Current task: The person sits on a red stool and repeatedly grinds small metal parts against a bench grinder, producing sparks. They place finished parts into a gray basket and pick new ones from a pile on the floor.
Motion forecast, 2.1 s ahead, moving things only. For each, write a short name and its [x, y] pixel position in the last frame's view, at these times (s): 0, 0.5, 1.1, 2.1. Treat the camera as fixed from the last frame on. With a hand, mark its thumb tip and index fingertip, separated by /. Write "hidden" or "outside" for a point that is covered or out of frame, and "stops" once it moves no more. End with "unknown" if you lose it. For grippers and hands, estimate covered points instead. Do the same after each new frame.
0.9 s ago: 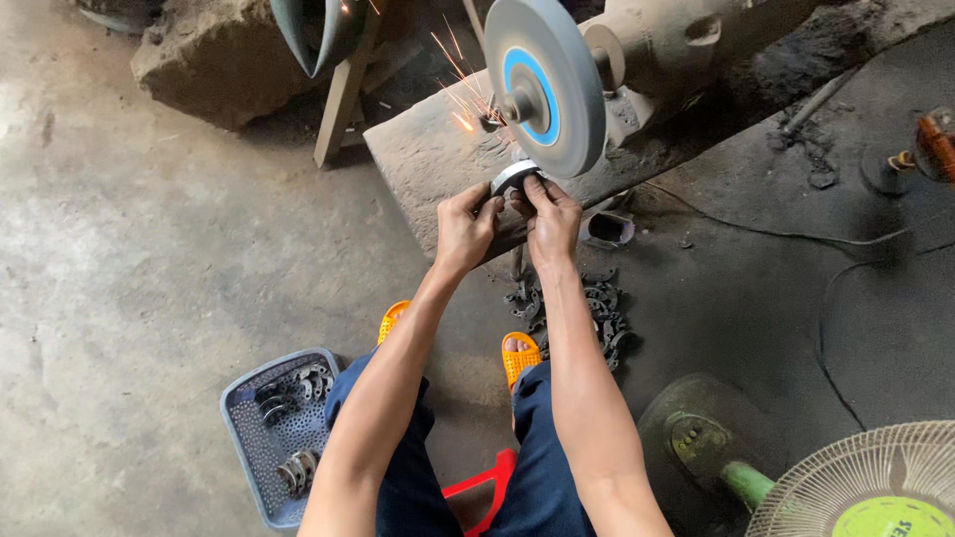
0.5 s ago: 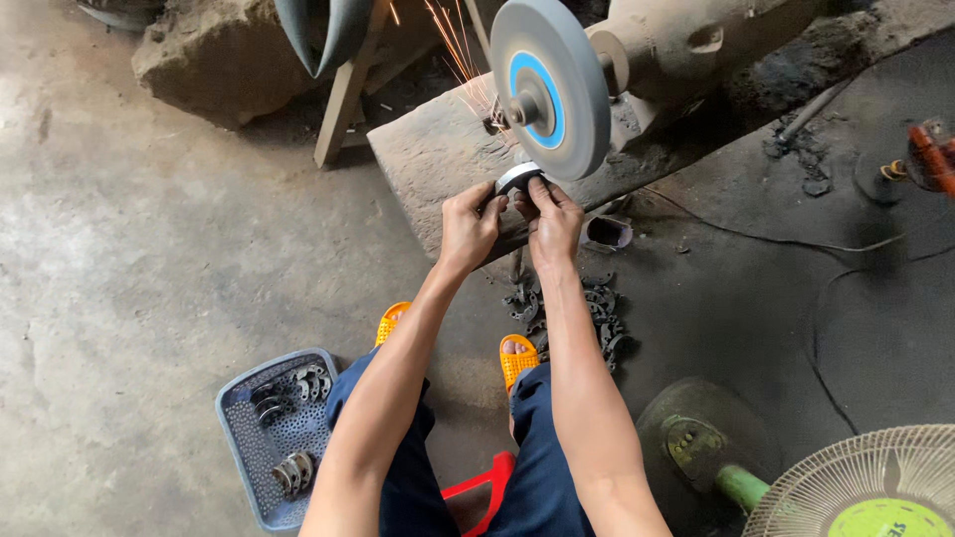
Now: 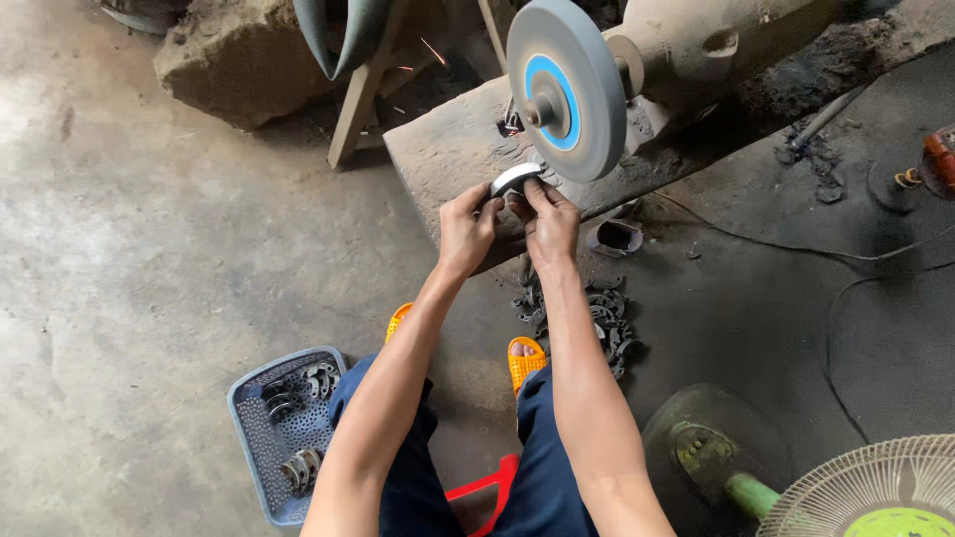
curved metal brake shoe: [515, 176] [537, 178] [532, 175] [523, 176]
left hand: [497, 200]/[498, 196] [525, 201]/[525, 196] [521, 196]/[521, 195] [503, 199]/[501, 190]
right hand: [527, 178]/[526, 180] [552, 182]/[551, 182] [549, 178]/[547, 179] [535, 182]/[534, 185]

